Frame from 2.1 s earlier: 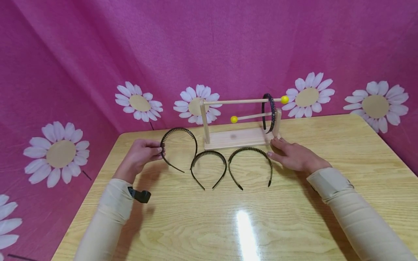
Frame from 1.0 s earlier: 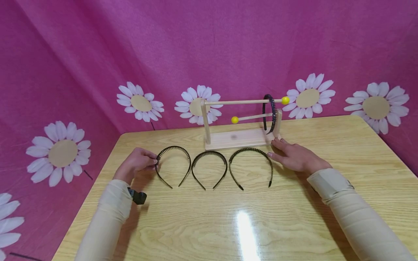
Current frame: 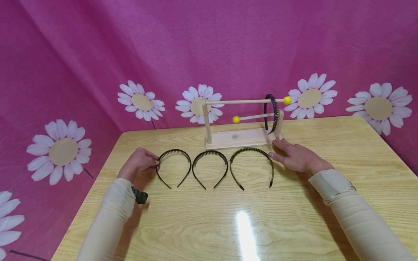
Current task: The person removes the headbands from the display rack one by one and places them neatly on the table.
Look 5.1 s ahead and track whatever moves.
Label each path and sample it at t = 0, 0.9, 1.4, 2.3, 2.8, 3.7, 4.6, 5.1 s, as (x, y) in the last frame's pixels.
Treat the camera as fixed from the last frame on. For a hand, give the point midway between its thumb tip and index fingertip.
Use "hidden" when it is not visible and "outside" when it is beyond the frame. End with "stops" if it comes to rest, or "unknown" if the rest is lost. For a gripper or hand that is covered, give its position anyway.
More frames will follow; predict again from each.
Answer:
left hand: (164, 160) (164, 161) (164, 153) (191, 140) (208, 133) (241, 125) (273, 119) (279, 119)

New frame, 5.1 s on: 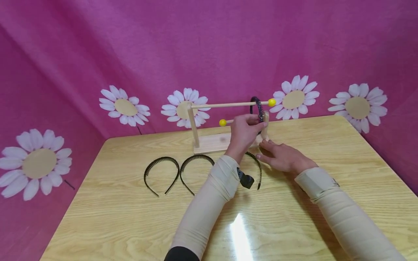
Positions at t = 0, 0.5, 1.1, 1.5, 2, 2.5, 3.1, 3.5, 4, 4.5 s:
black toothed headband with rhinestones: (257, 115) (257, 114) (258, 112) (258, 107) (258, 100) (259, 93) (255, 85) (251, 79) (240, 78) (229, 82)
left hand: (265, 121) (264, 121) (263, 119) (263, 114) (264, 109) (265, 104) (262, 97) (257, 90) (243, 88) (227, 91)

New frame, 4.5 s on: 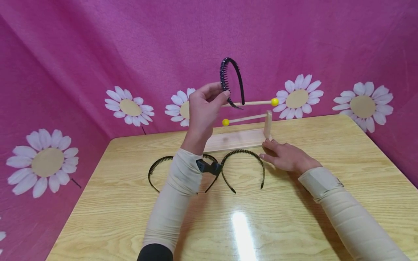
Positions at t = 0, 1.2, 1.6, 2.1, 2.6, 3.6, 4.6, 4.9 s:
black toothed headband with rhinestones: (232, 82) (214, 104) (211, 112) (201, 122) (188, 130) (163, 148) (146, 158) (141, 162)
left hand: (230, 91) (204, 107) (198, 112) (186, 121) (173, 128) (151, 145) (135, 153) (131, 158)

